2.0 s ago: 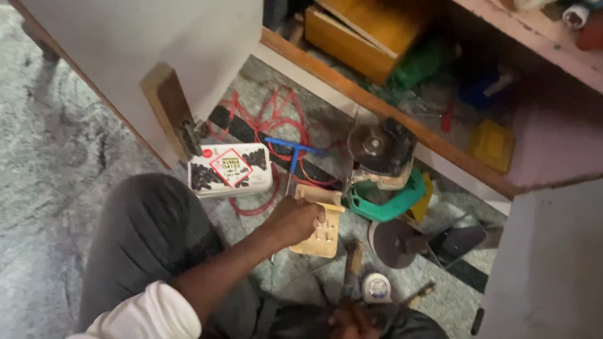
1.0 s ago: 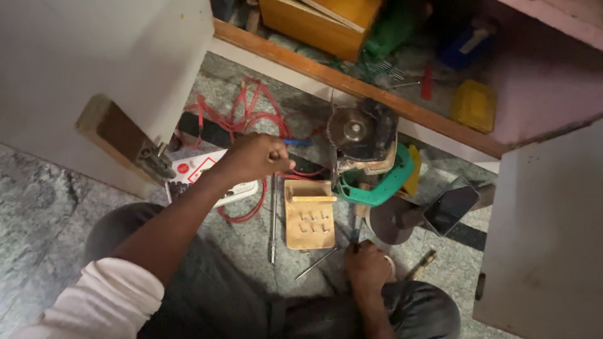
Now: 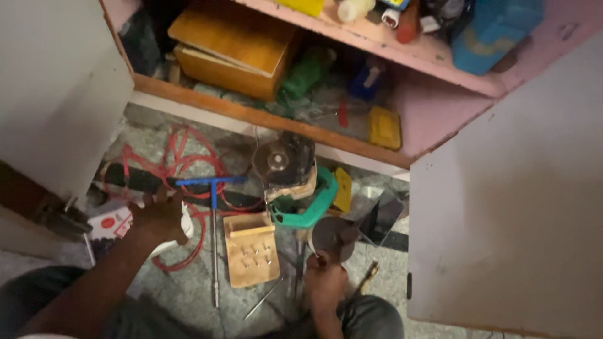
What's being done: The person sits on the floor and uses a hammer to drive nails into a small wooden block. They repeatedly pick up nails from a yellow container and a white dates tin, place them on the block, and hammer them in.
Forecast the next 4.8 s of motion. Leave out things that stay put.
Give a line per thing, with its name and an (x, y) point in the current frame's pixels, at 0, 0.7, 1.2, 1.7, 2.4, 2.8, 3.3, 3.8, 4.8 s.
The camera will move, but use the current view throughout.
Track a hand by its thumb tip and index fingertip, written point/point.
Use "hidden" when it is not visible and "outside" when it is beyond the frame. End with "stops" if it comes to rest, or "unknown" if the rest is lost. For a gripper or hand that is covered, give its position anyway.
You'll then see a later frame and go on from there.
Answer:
yellow hinged plastic box of nails: (340, 191) (340, 191) (340, 191) (342, 191) (317, 274) (271, 277) (285, 258) (289, 258) (292, 267)
left hand: (183, 242)/(179, 192) (211, 202)/(198, 168) (215, 189)/(199, 165) (207, 184)/(188, 163) (231, 249)/(234, 240) (255, 252)/(263, 248) (246, 256)/(256, 248) (251, 253)/(263, 243) (268, 273)/(265, 266)
right hand: (315, 258)/(319, 253) (353, 204)/(341, 212) (330, 209)/(336, 204) (328, 215)/(328, 209) (305, 304)/(307, 300) (268, 323)/(271, 310) (286, 278)/(322, 250) (311, 266)/(342, 257) (325, 258)/(306, 254)

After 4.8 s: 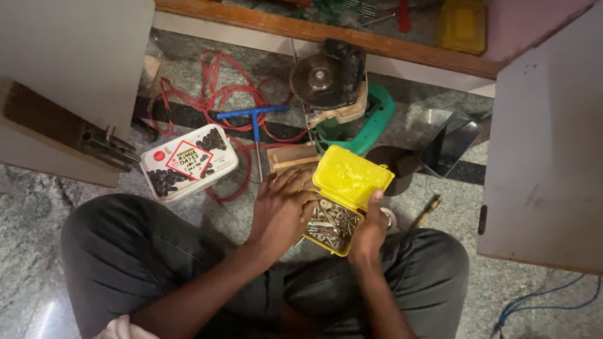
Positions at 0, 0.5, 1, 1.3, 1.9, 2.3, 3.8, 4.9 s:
yellow hinged plastic box of nails: (343, 202) (345, 201) (346, 200) (344, 201) (340, 199) (339, 200) (333, 200) (328, 201)
left hand: (315, 208)/(312, 200) (316, 217)/(308, 210) (308, 220)/(304, 219) (313, 217)/(307, 210) (292, 186)/(292, 178) (299, 214)/(303, 203) (294, 221)/(294, 223) (297, 227)/(294, 229)
right hand: (381, 193)/(359, 189) (381, 192)/(358, 188) (381, 195)/(360, 189) (380, 195)/(359, 189) (381, 193)/(360, 187) (378, 192)/(356, 190) (369, 189)/(349, 194) (362, 189)/(344, 193)

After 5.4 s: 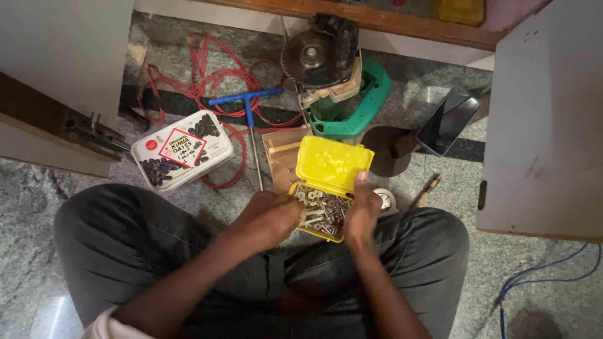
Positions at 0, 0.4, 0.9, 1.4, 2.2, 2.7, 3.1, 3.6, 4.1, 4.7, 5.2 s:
small bunch of steel nails: hidden hidden (298, 220) (305, 216) (293, 189) (293, 189) (289, 192) hidden hidden hidden hidden
left hand: (299, 218)/(298, 219) (299, 232)/(299, 223) (307, 228)/(301, 219) (314, 218)/(316, 217) (307, 191)/(308, 192) (312, 194)/(315, 188) (295, 176)/(301, 177) (323, 208)/(327, 196) (315, 204)/(319, 191) (320, 208)/(328, 189) (316, 210)/(316, 191)

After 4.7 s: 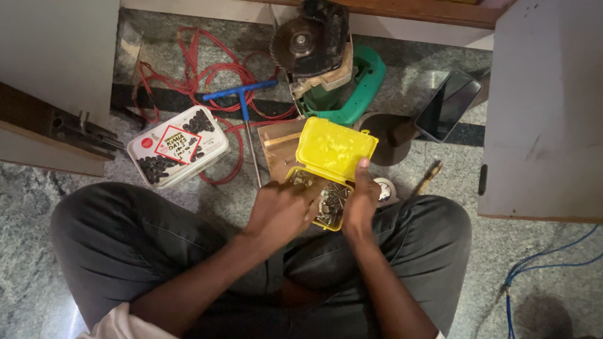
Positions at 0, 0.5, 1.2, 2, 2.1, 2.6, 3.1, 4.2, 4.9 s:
yellow hinged plastic box of nails: (331, 175) (328, 176) (327, 176) (322, 177) (322, 178) (323, 178) (322, 176) (411, 104) (413, 89)
small bunch of steel nails: hidden hidden hidden (276, 186) (274, 184) (264, 174) (254, 164) (279, 177) (281, 183)
left hand: (316, 201)/(323, 181) (312, 203)/(311, 184) (320, 194)/(311, 186) (283, 171)/(290, 174) (299, 178)/(301, 177) (316, 196)/(314, 188) (248, 145)/(256, 149) (271, 164)/(279, 162) (272, 159)/(287, 165)
right hand: (365, 163)/(343, 167) (364, 163)/(344, 171) (363, 163)/(341, 165) (361, 164)/(341, 167) (360, 163)/(339, 169) (358, 165)/(340, 170) (363, 164)/(342, 168) (419, 114)/(410, 108) (413, 108)/(410, 100)

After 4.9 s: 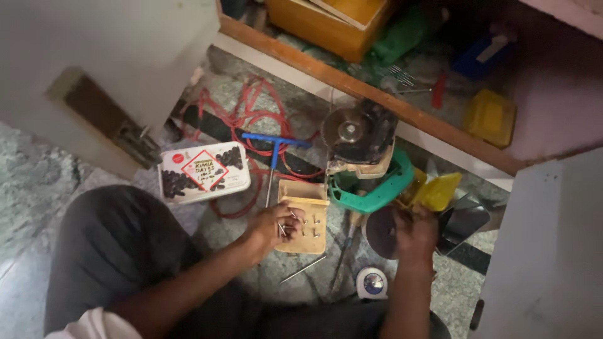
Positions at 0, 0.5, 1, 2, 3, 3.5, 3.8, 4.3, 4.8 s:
yellow hinged plastic box of nails: (426, 190) (403, 197) stops
wooden-handled chisel: (347, 243) (347, 243) (342, 232) (352, 236) (343, 245) (327, 230) (320, 231) (308, 239) (305, 237)
small wooden block with nails: (302, 218) (302, 218) (302, 218) (302, 218) (302, 218) (284, 220) stops
small bunch of steel nails: (283, 228) (267, 205) hidden hidden hidden hidden hidden hidden hidden
left hand: (284, 203)/(295, 214) (269, 189)/(270, 200) (254, 219)/(256, 220) (255, 216)/(249, 212) (272, 215)/(277, 210) (271, 215)/(275, 209) (273, 217)/(276, 213) (271, 219)/(266, 207) (269, 217)/(266, 206)
right hand: (420, 205)/(419, 196) (357, 246)/(356, 244) (333, 251)/(342, 248) (340, 256)/(354, 252) (349, 292)/(346, 272) (332, 272)/(332, 254) (328, 272)/(330, 252) (322, 275)/(328, 260) (322, 277)/(325, 264)

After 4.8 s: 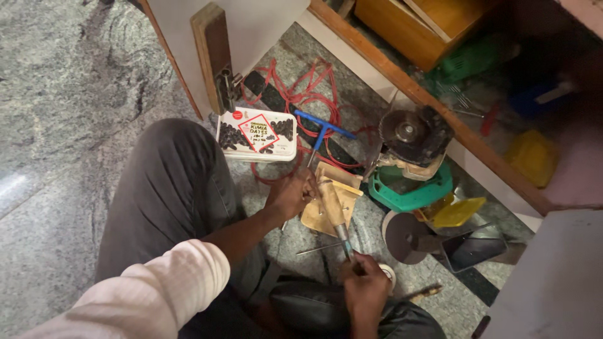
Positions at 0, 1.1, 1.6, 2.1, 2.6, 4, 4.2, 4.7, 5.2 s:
wooden-handled chisel: (339, 224) (333, 225) (333, 225) (329, 223) (365, 220) (363, 220) (361, 221) (359, 223) (341, 230)
left hand: (310, 196)/(311, 185) (311, 202)/(312, 195) (310, 202)/(309, 195) (308, 201)/(305, 195) (283, 178)/(285, 178) (313, 206)/(315, 200) (311, 206)/(315, 201) (312, 207)/(318, 196) (311, 211)/(323, 174)
right hand: (348, 265)/(352, 255) (349, 263)/(353, 255) (342, 259)/(349, 259) (338, 257)/(346, 255) (363, 258)/(368, 257) (363, 257)/(367, 255) (361, 258)/(368, 256) (361, 259)/(366, 255) (358, 266)/(363, 264)

